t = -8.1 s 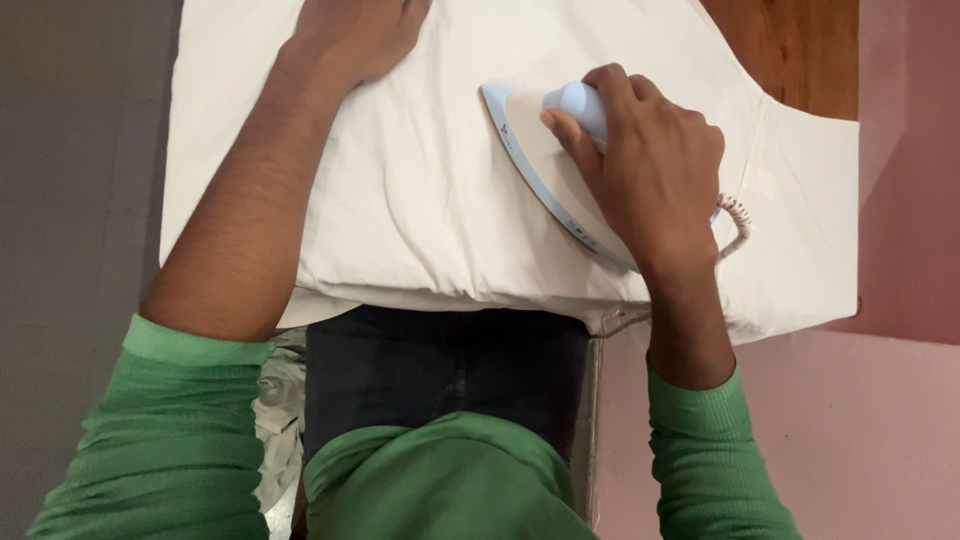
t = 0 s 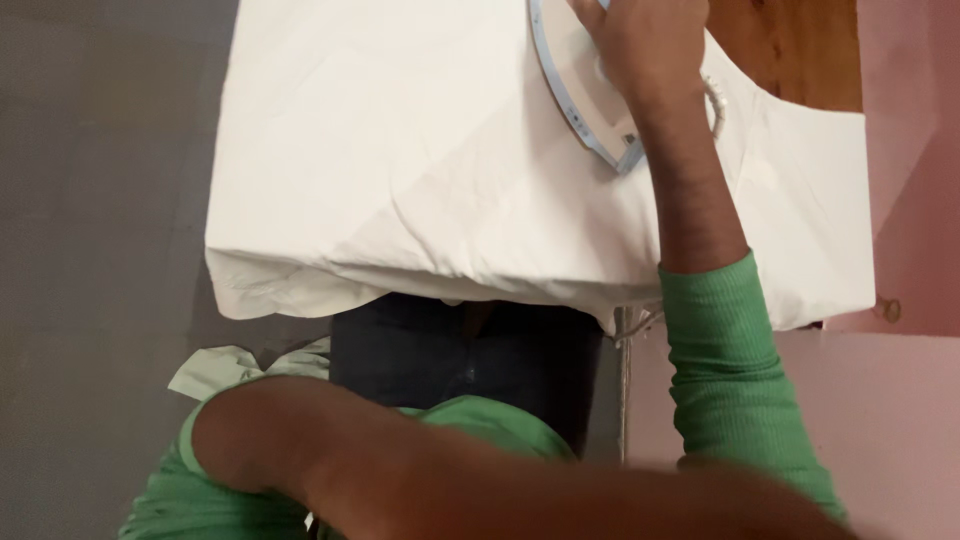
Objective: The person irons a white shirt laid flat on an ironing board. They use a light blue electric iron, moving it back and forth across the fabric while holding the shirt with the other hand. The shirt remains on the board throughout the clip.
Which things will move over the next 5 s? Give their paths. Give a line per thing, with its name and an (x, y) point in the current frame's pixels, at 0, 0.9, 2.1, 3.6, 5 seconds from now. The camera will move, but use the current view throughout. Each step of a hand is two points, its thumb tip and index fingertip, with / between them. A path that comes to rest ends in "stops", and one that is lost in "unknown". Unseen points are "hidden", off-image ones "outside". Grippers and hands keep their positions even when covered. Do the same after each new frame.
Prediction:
light blue and white electric iron: (603, 75) (626, 226) (620, 92) (614, 110) (636, 230)
left hand: (724, 432)/(778, 403) (674, 361)/(724, 333) (648, 370)/(696, 348) outside outside
right hand: outside (600, 167)/(630, 166) (606, 14)/outside (593, 44)/(630, 32) (614, 219)/(619, 185)

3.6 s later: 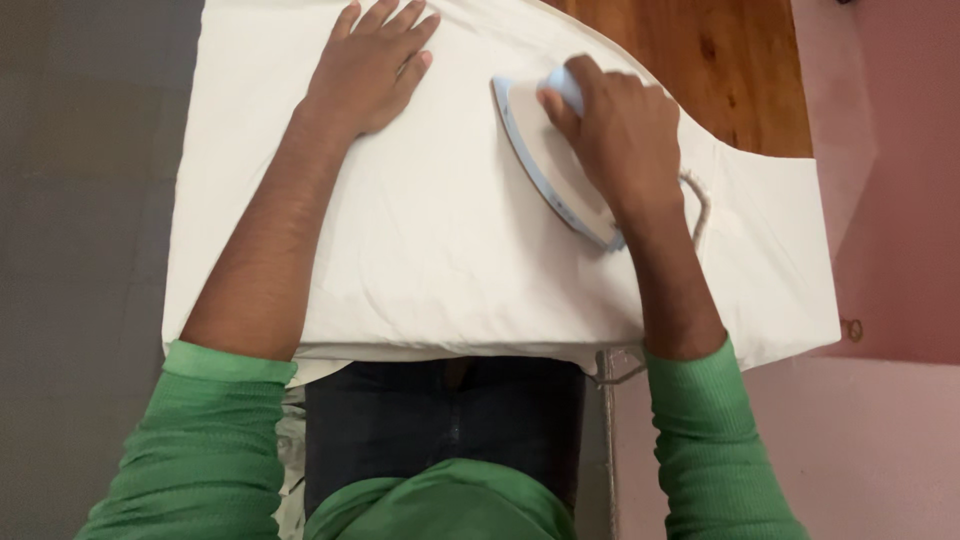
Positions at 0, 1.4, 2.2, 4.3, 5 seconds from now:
light blue and white electric iron: (570, 156) (599, 277) (539, 221) (525, 92) (554, 193)
left hand: (428, 54)/(434, 17) (427, 54)/(434, 20) (428, 58)/(435, 21) (410, 42)/(403, 37) (412, 48)/(402, 49)
right hand: (544, 95)/(579, 82) (576, 268)/(580, 231) (510, 175)/(544, 141) (495, 2)/(532, 21) (522, 146)/(567, 121)

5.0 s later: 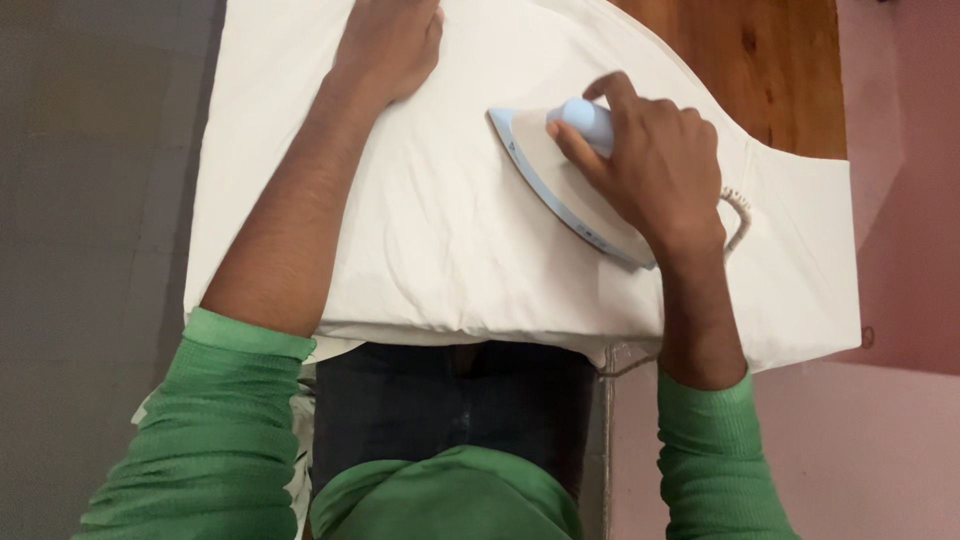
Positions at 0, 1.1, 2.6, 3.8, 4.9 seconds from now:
light blue and white electric iron: (582, 177) (625, 259) (487, 243) (568, 169) (538, 56)
right hand: (553, 125)/(602, 101) (597, 249)/(633, 221) (446, 241)/(494, 197) (565, 106)/(568, 63) outside/(547, 6)

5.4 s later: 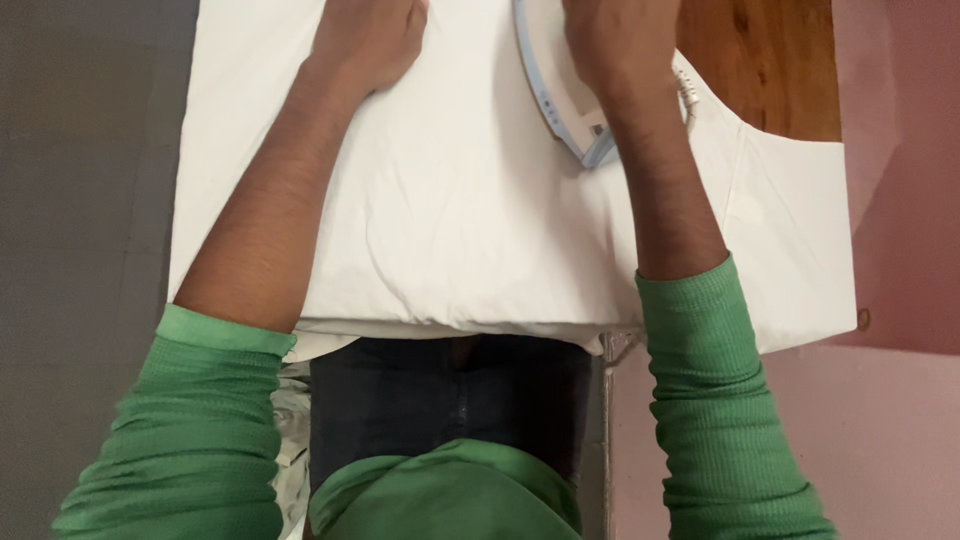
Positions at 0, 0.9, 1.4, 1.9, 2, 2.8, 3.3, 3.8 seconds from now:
light blue and white electric iron: (596, 87) (715, 143) (688, 149) (624, 175) (613, 188) (605, 257) (609, 235) (594, 180)

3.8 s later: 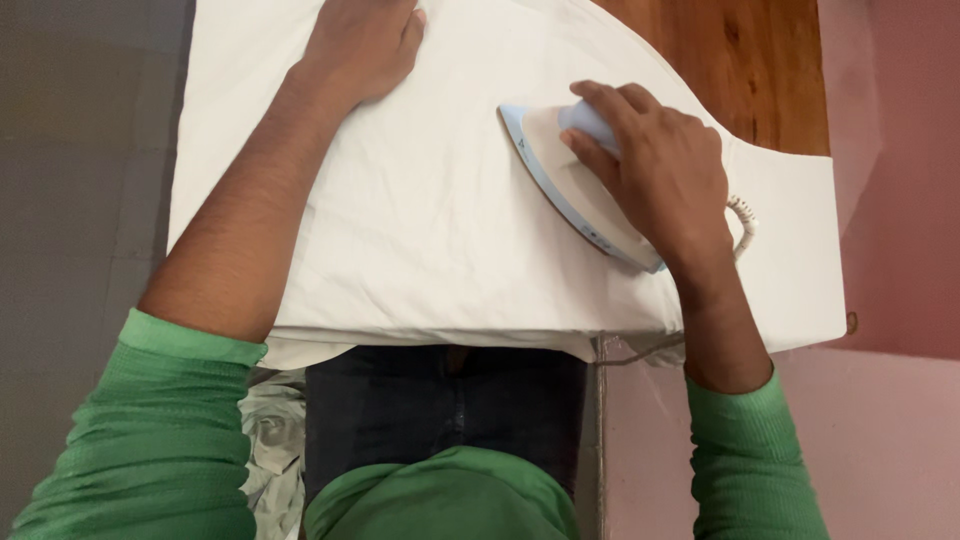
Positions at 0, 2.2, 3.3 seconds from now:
light blue and white electric iron: (588, 180) (529, 77) (493, 166)
left hand: (421, 16)/(407, 14) (419, 11)/outside (414, 12)/outside
right hand: (567, 136)/(586, 89) (504, 28)/outside (462, 143)/(470, 99)

